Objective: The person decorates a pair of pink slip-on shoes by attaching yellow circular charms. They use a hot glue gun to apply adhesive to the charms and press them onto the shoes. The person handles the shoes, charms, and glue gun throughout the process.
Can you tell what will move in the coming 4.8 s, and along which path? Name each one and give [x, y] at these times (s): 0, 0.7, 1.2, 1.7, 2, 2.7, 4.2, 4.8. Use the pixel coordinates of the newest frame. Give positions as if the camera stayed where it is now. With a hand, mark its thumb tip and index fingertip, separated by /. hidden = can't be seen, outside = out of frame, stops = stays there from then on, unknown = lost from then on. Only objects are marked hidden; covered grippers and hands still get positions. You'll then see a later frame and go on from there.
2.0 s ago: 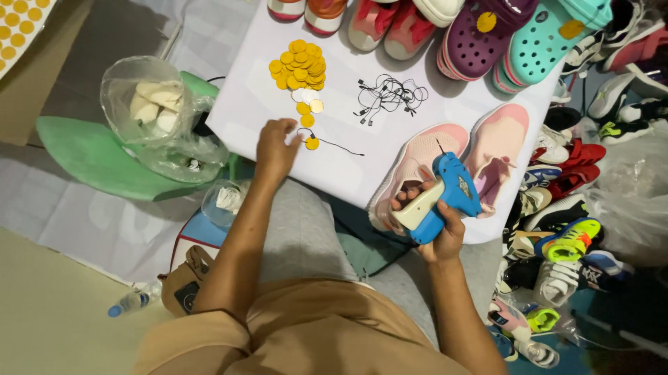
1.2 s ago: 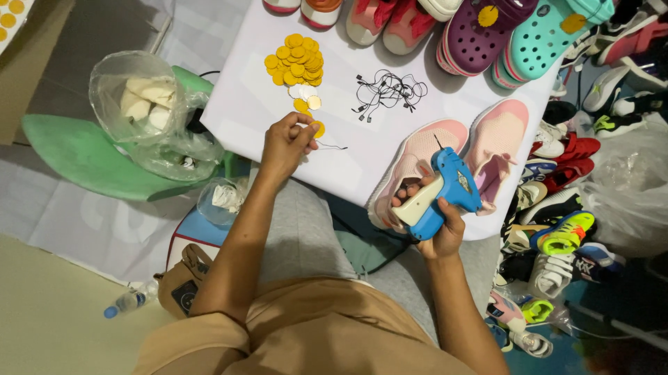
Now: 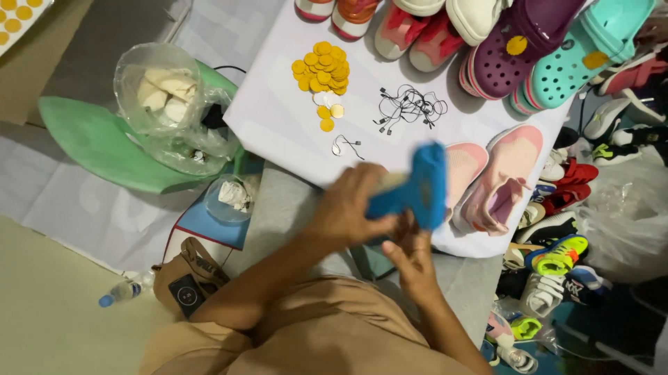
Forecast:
blue and cream tagging gun: [417, 190] [281, 108] [287, 134] stops
yellow round tag with black string: [337, 149] [337, 149] hidden hidden hidden [403, 181] [485, 256] [462, 236]
left hand: [391, 219]/[381, 171] [296, 138]/[261, 123] [362, 181]/[365, 157] [374, 170]/[372, 164] [406, 177]/[411, 170] [401, 180]/[406, 180] [467, 252]/[470, 253] [434, 233]/[440, 233]
right hand: [389, 247]/[399, 221] [362, 240]/[383, 191] [362, 226]/[376, 177] [377, 207]/[383, 169] [402, 182]/[396, 160] [418, 190]/[419, 183] [449, 256]/[446, 243] [449, 243]/[443, 243]

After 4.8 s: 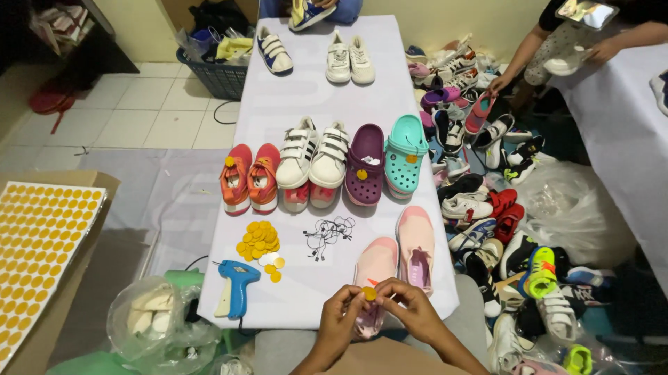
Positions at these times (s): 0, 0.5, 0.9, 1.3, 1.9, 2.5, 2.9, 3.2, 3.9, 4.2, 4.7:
yellow round tag with black string: [368, 294] [373, 299] [359, 300] [313, 281] [371, 294] [398, 276] [384, 282] [374, 298] [396, 284] [396, 263] [388, 269]
left hand: [362, 299]/[369, 296] [367, 300]/[374, 299] [353, 302]/[361, 303] [311, 283]/[317, 278] [369, 306]/[371, 284] [363, 300]/[368, 283] [372, 311]/[374, 289] [370, 312]/[376, 285] [374, 310]/[378, 298] [364, 297]/[365, 293] [355, 286]/[355, 284]
right hand: [378, 301]/[375, 303] [380, 305]/[375, 305] [381, 300]/[374, 300] [407, 283]/[400, 281] [370, 303]/[365, 297] [402, 271]/[402, 281] [390, 280]/[390, 290] [378, 296]/[380, 302] [403, 277]/[396, 284] [407, 272]/[399, 265] [396, 281]/[393, 262]

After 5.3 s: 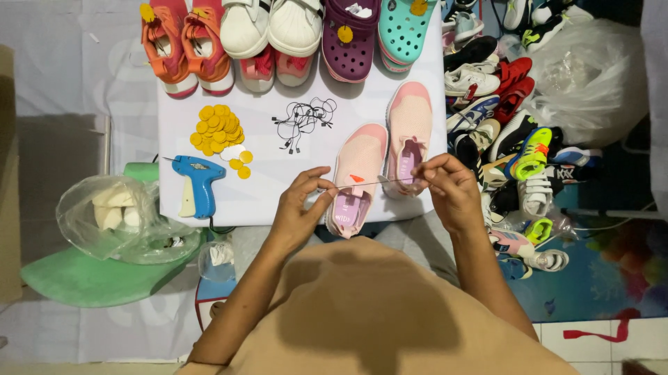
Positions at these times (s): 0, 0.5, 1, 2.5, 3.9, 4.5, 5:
yellow round tag with black string: [384, 179] [410, 211] [367, 213] [370, 196] [363, 204] stops
left hand: [334, 193]/[335, 192] [352, 208]/[354, 207] [356, 219]/[363, 213] [349, 211]/[351, 192] [354, 210]/[351, 207] [352, 208]/[350, 204] [351, 211]/[352, 199]
right hand: [431, 172]/[428, 165] [421, 183]/[425, 171] [367, 218]/[361, 208] [380, 197]/[375, 190] [369, 210]/[367, 205] [366, 208]/[363, 206] [366, 208]/[360, 202]

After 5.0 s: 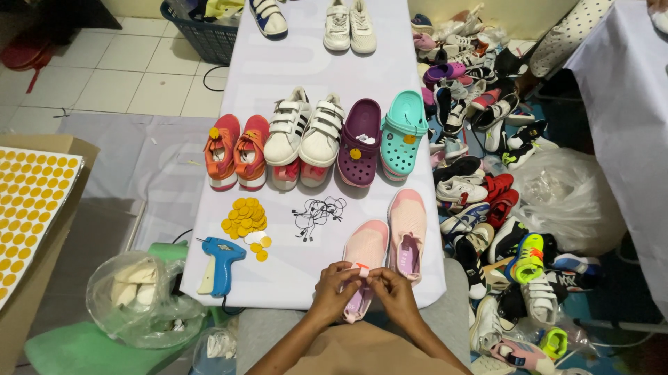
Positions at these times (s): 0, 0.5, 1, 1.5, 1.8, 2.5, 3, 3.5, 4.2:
yellow round tag with black string: [367, 279] [367, 279] [365, 280] [366, 279] [365, 275] [375, 260] [376, 246] [361, 263] [352, 285]
left hand: [358, 285]/[360, 274] [355, 285]/[358, 277] [357, 283]/[354, 280] [354, 284]/[351, 280] [351, 282]/[345, 280] [334, 265]/[330, 264] [348, 282]/[353, 275] [353, 284]/[356, 280] [355, 295]/[362, 266]
right hand: [372, 283]/[366, 278] [367, 284]/[363, 281] [365, 285]/[362, 283] [365, 284]/[364, 282] [371, 284]/[367, 275] [380, 264]/[378, 248] [377, 249]/[375, 230] [370, 267]/[361, 247] [351, 303]/[347, 278]

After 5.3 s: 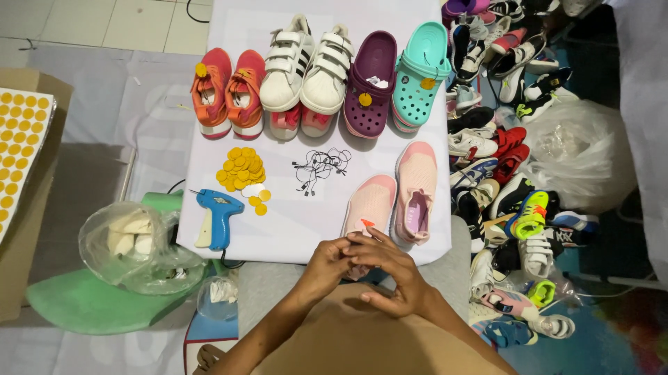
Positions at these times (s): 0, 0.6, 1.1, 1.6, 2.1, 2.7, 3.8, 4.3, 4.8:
yellow round tag with black string: [351, 253] [365, 245] [365, 246] [366, 247] [369, 244] [372, 233] [373, 219] stops
left hand: [359, 261]/[363, 257] [361, 255]/[368, 249] [360, 254]/[368, 250] [357, 254]/[368, 249] [354, 254]/[367, 250] [354, 259]/[368, 255] [352, 240]/[352, 228] [359, 231]/[358, 230] [363, 238]/[360, 236]
right hand: [361, 294]/[353, 265] [370, 251]/[362, 229] [366, 251]/[357, 237] [365, 253]/[358, 241] [371, 244]/[365, 236] [375, 233]/[369, 227] [376, 214]/[372, 207] stops

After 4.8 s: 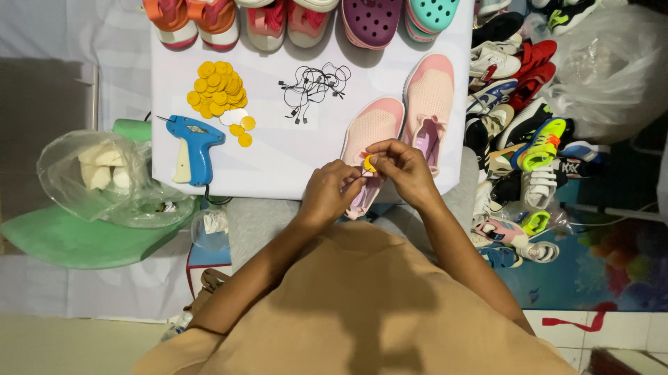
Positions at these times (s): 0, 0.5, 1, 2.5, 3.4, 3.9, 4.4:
left hand: [361, 183]/[358, 180] [355, 187]/[357, 184] [355, 192]/[354, 191] [355, 188]/[352, 185] [348, 195]/[354, 196] [347, 197]/[351, 200] [359, 202]/[352, 197]
right hand: [374, 161]/[370, 150] [375, 159]/[372, 149] [359, 156]/[358, 141] [371, 169]/[373, 170] [371, 160]/[373, 166] [372, 158]/[374, 164] [382, 152]/[444, 109]

